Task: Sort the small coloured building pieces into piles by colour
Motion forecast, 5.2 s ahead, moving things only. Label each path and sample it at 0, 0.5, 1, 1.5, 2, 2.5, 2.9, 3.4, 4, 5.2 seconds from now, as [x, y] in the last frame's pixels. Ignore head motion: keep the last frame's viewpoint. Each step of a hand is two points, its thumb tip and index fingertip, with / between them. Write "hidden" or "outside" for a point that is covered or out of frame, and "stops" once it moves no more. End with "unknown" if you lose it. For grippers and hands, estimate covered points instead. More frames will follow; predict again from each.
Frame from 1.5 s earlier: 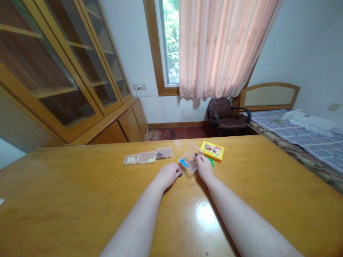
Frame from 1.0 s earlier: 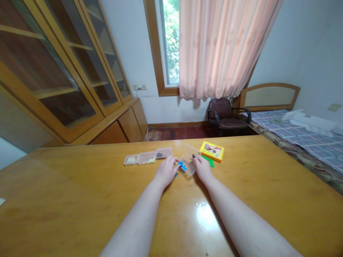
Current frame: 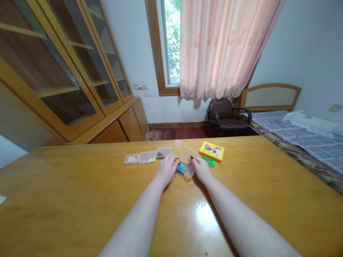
clear plastic hinged box: [185, 166] [188, 163] [188, 162] [187, 163] [188, 163] [185, 166] [188, 164] [189, 163] [191, 159] [188, 161]
left hand: [176, 163]/[178, 161] [171, 171]/[171, 168] [171, 168]/[171, 170] [170, 164]/[173, 162] [172, 169]/[171, 170] [176, 164]/[177, 164] [172, 163]/[174, 163] [170, 155]/[171, 153] [182, 137]/[183, 138] [174, 157]/[177, 156]
right hand: [192, 158]/[188, 163] [196, 156]/[192, 160] [195, 156]/[192, 160] [194, 156]/[191, 161] [195, 156]/[191, 160] [191, 158]/[188, 164] [194, 157]/[191, 162] [197, 155]/[193, 159] [199, 154]/[195, 159] [196, 155]/[192, 161]

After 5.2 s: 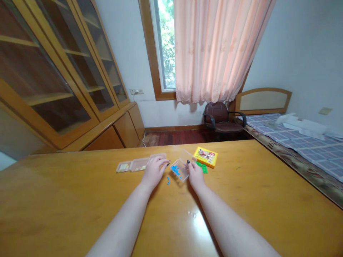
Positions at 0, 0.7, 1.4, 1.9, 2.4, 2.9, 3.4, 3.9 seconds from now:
left hand: [167, 164]/[170, 163] [166, 177]/[167, 177] [169, 171]/[170, 170] [167, 179]/[170, 179] [167, 178]/[167, 180] [168, 177]/[169, 178] [168, 183]/[169, 183] [168, 179]/[169, 179]

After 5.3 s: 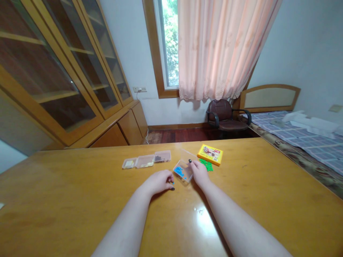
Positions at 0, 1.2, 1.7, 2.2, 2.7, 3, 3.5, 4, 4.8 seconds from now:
clear plastic hinged box: [183, 169] [183, 169] [181, 171] [178, 168] [179, 167] [179, 167] [181, 168] [182, 152] [178, 152]
yellow hinged box: [211, 154] [211, 154] [211, 154] [211, 154] [211, 154] [211, 154] [211, 154] [211, 154] [201, 163]
pile of green building pieces: [207, 165] [207, 165] [207, 165] [207, 165] [207, 165] [207, 165] [207, 165] [207, 165] [200, 177]
tiny blue building piece: [173, 183] [174, 174] hidden hidden hidden hidden hidden hidden hidden
left hand: [172, 188]/[172, 183] [174, 173]/[174, 175] [181, 183]/[174, 156] [178, 175]/[163, 153] [176, 167]/[177, 165] [177, 168]/[178, 165] [186, 183]/[186, 169] [187, 161]/[184, 151] [188, 173]/[186, 161]
right hand: [190, 162]/[188, 168] [189, 163]/[187, 168] [186, 161]/[183, 165] [186, 163]/[182, 161] [183, 168]/[184, 158] [183, 168]/[183, 160] [187, 167]/[185, 163] [192, 165]/[188, 161] [205, 168]/[199, 161]

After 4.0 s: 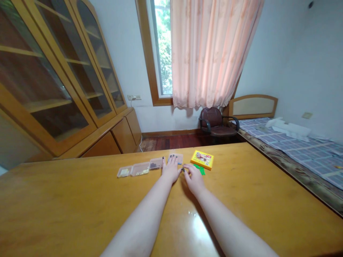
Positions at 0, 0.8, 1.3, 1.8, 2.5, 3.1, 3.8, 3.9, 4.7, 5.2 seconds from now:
yellow hinged box: [202, 160] [195, 168] [183, 177] [176, 179] [175, 180] [177, 170] [174, 176] [174, 176] [179, 169] [191, 164]
pile of green building pieces: [200, 170] [194, 181] [182, 193] [179, 198] stops
left hand: [182, 167]/[179, 157] [183, 178]/[181, 167] [175, 178]/[174, 170] [165, 181]/[163, 172] [165, 184]/[162, 175] [169, 175]/[163, 165] [167, 177]/[164, 165] [167, 177]/[164, 165] [166, 175]/[166, 171] [164, 188]/[164, 185]
right hand: [186, 170]/[182, 166] [198, 172]/[193, 166] [185, 179]/[181, 173] [191, 169]/[187, 166] [181, 186]/[186, 170] [182, 182]/[182, 168] [179, 180]/[178, 171] [180, 177]/[179, 170] [187, 168]/[182, 165] [201, 161]/[196, 159]

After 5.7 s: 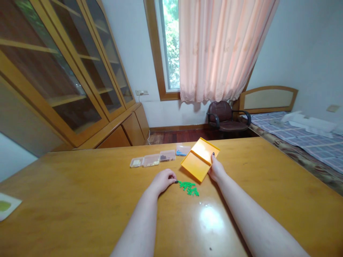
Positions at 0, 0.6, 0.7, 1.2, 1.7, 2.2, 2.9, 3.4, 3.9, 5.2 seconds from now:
tiny green building piece: [178, 182] [189, 169] [190, 171] [190, 175] [189, 176] [190, 173] [192, 179] [201, 179] stops
left hand: [176, 181]/[176, 181] [183, 170]/[185, 167] [179, 169]/[181, 166] [177, 180]/[177, 180] [180, 170]/[183, 168] [178, 182]/[180, 181] [182, 171]/[184, 164] [182, 182]/[189, 182] [183, 181]/[188, 181] [184, 178]/[184, 178]

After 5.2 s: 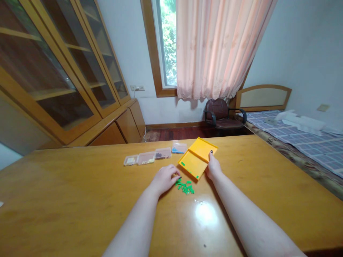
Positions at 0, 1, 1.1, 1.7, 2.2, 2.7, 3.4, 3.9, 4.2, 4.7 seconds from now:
pile of green building pieces: [185, 187] [185, 187] [185, 187] [185, 187] [188, 181] [185, 170] [181, 173] stops
left hand: [179, 176]/[179, 176] [179, 181]/[178, 181] [179, 180]/[178, 180] [183, 176]/[181, 170] [192, 178]/[189, 168] [184, 165]/[185, 160] [172, 171]/[174, 169] [174, 166]/[175, 166] [178, 164]/[181, 161] [176, 171]/[175, 170]

